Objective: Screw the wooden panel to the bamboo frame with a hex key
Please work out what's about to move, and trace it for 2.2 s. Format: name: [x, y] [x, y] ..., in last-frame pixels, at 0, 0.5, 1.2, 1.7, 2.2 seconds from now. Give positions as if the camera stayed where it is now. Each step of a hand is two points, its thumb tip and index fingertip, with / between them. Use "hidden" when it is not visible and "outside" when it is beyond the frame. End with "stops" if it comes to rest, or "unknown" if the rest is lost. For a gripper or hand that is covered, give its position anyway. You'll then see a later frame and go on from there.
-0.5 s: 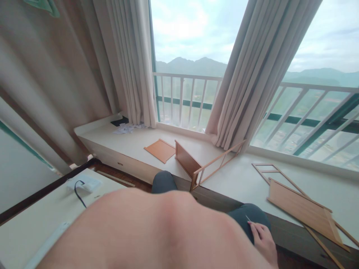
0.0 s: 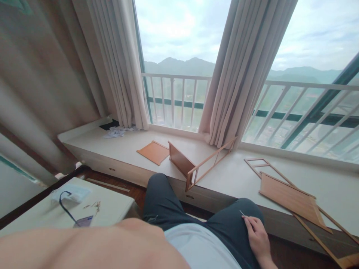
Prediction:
metal hex key: [243, 214] [243, 215] [234, 196] stops
right hand: [245, 219]/[242, 218] [246, 220]/[243, 219] [237, 199]/[235, 201] stops

